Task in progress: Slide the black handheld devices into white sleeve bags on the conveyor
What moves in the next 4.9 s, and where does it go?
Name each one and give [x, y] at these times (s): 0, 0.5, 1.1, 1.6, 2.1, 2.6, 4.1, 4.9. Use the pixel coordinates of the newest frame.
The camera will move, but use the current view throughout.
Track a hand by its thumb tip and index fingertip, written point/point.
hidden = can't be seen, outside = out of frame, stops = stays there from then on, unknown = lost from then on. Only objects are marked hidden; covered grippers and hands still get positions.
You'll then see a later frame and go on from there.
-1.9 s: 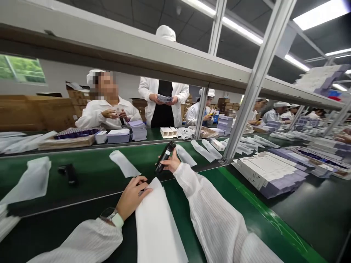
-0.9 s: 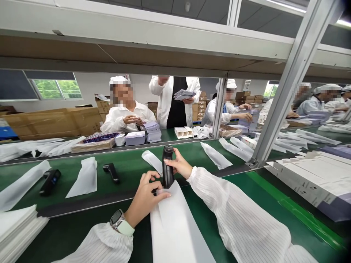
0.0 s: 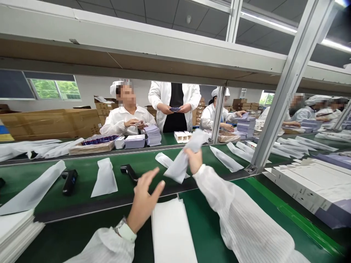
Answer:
white sleeve bag: [185, 156] [199, 156] [212, 159] stops
black handheld device: [129, 172] [129, 172] [157, 161] [170, 166] [172, 168] [172, 171] hidden hidden
white sleeve bag: hidden [170, 225] [171, 226] [170, 230] [172, 230] [176, 216] [228, 158] [228, 158]
black handheld device: [70, 181] [70, 181] [70, 181] [70, 181] [70, 181] [70, 181] [153, 168] [173, 165]
white sleeve bag: hidden hidden hidden hidden hidden hidden [171, 223] [172, 233]
left hand: [162, 182]/[159, 169] [167, 202]/[164, 205] [164, 197]/[163, 197] [164, 197]/[163, 198] [168, 201]/[165, 203] [168, 180]/[163, 187] [169, 201]/[163, 202] [167, 201]/[166, 202]
right hand: [186, 151]/[189, 145] [190, 157]/[195, 147] [160, 166]/[162, 156] [167, 167]/[174, 147] [167, 169]/[173, 147] [161, 172]/[162, 169] [158, 168]/[160, 159] [171, 168]/[177, 146]

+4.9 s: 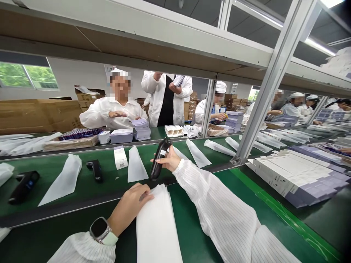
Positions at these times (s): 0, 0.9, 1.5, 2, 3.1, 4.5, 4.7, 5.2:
black handheld device: [160, 159] [148, 173] hidden hidden hidden hidden hidden hidden
white sleeve bag: [156, 225] [161, 221] outside [151, 206] [212, 139] stops
white sleeve bag: hidden hidden hidden hidden [154, 212] [175, 149] [206, 141] [206, 141]
black handheld device: [24, 186] [24, 186] [24, 186] [24, 186] [24, 186] [24, 186] [24, 186] [158, 153]
left hand: [153, 194]/[152, 196] [154, 185]/[144, 190] [154, 187]/[146, 198] [151, 162]/[147, 173] [151, 191]/[148, 197] [156, 199]/[151, 198] [155, 197]/[149, 200] [152, 195]/[150, 201]
right hand: [157, 162]/[165, 140] [144, 172]/[148, 169] [158, 184]/[151, 188] [151, 217]/[144, 185] unknown

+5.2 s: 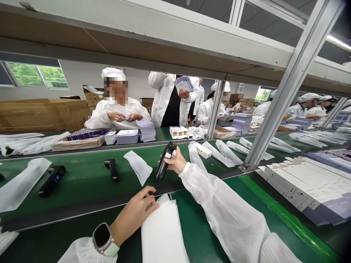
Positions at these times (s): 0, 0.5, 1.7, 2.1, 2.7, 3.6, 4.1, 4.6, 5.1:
black handheld device: [165, 161] [162, 169] hidden hidden hidden hidden hidden hidden hidden
white sleeve bag: [162, 230] [163, 231] [179, 155] [194, 150] [216, 155] [216, 155] [216, 155] hidden hidden
black handheld device: [112, 169] [112, 169] [112, 169] [112, 169] [163, 153] [156, 180] hidden hidden hidden
white sleeve bag: hidden hidden [161, 228] [160, 221] [161, 227] [161, 220] [181, 162] [230, 151] [230, 151]
black handheld device: [52, 180] [52, 180] [52, 180] [52, 180] [52, 180] [52, 180] [52, 180] [152, 159] [163, 159]
left hand: [158, 203]/[155, 208] [157, 203]/[152, 207] [159, 195]/[156, 195] [160, 208]/[153, 207] [159, 204]/[153, 209] [161, 192]/[150, 197] [158, 194]/[153, 197] [158, 202]/[154, 209] [157, 202]/[161, 201]
right hand: [162, 159]/[170, 145] [161, 168]/[166, 148] [192, 133]/[190, 135] [196, 136]/[194, 138] [164, 157]/[167, 149] [156, 172]/[157, 171] [179, 139]/[179, 145] [151, 166]/[154, 156] [165, 158]/[174, 144]

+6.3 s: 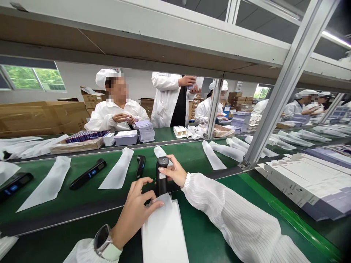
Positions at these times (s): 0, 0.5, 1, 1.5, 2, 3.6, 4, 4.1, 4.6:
white sleeve bag: [164, 229] [161, 224] [202, 154] [212, 153] stops
black handheld device: [140, 167] [140, 167] [140, 167] [167, 156] [165, 170] hidden hidden hidden hidden
white sleeve bag: hidden hidden [162, 220] [163, 226] [164, 228] [228, 151] stops
black handheld device: [88, 174] [88, 174] [88, 174] [88, 174] [88, 174] [159, 160] [175, 155] [178, 153] [162, 174]
white sleeve bag: hidden hidden hidden hidden hidden [162, 231] [162, 219] [162, 225] [166, 245]
left hand: [162, 200]/[153, 206] [158, 179]/[154, 185] [161, 205]/[154, 207] [160, 204]/[161, 206] [160, 202]/[154, 204] [160, 207]/[156, 208] [158, 206]/[153, 211] [159, 207]/[157, 208] [158, 207]/[153, 209]
right hand: [159, 170]/[163, 161] [160, 198]/[156, 197] [200, 139]/[200, 140] [166, 161]/[165, 156] [165, 171]/[167, 148] [157, 158]/[163, 155] [172, 155]/[176, 148] [175, 155]/[182, 146] [161, 169]/[167, 146]

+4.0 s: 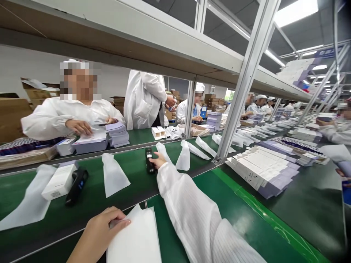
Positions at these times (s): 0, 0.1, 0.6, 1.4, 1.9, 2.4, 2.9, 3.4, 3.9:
black handheld device: [150, 161] [152, 158] [127, 186] hidden hidden hidden hidden hidden hidden
white sleeve bag: [134, 236] [133, 243] outside [146, 238] [173, 156] stops
black handheld device: [77, 186] [77, 186] [77, 186] [77, 186] [77, 186] [129, 171] hidden hidden hidden
white sleeve bag: hidden hidden hidden hidden [134, 243] outside [136, 259] [128, 259] [152, 198]
left hand: [129, 222]/[122, 230] [129, 223]/[128, 225] [128, 224]/[123, 227] [127, 201]/[126, 192] [132, 223]/[127, 225] [134, 219]/[126, 226] [133, 217]/[135, 217] [134, 213]/[124, 220] [128, 202]/[126, 197]
right hand: [147, 160]/[153, 152] [150, 160]/[158, 150] [131, 180]/[139, 152] [143, 176]/[143, 177] [146, 156]/[147, 150] [143, 167]/[144, 157] [140, 171]/[147, 151] [127, 185]/[131, 172] [151, 156]/[150, 159]

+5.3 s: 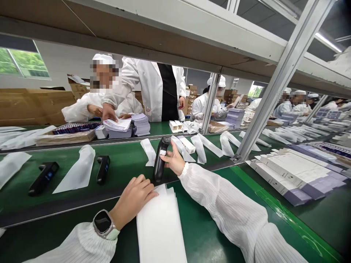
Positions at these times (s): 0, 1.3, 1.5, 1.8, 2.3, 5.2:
white sleeve bag: [160, 225] [172, 184] [189, 148] [191, 152] [201, 153] hidden
black handheld device: [103, 169] [103, 169] [103, 169] [103, 169] [151, 154] hidden
white sleeve bag: hidden [161, 225] [161, 225] [161, 218] [160, 223] [199, 151]
black handheld device: [44, 178] [44, 178] [44, 178] [44, 178] [44, 178] [174, 148]
left hand: [158, 192]/[151, 196] [152, 172]/[148, 166] [161, 188]/[157, 185] [161, 192]/[153, 198] [167, 192]/[162, 194] [155, 188]/[156, 195]
right hand: [160, 156]/[168, 141] [165, 151]/[163, 153] [198, 126]/[194, 131] [185, 139]/[186, 134] [147, 162]/[148, 160] [172, 145]/[175, 136]

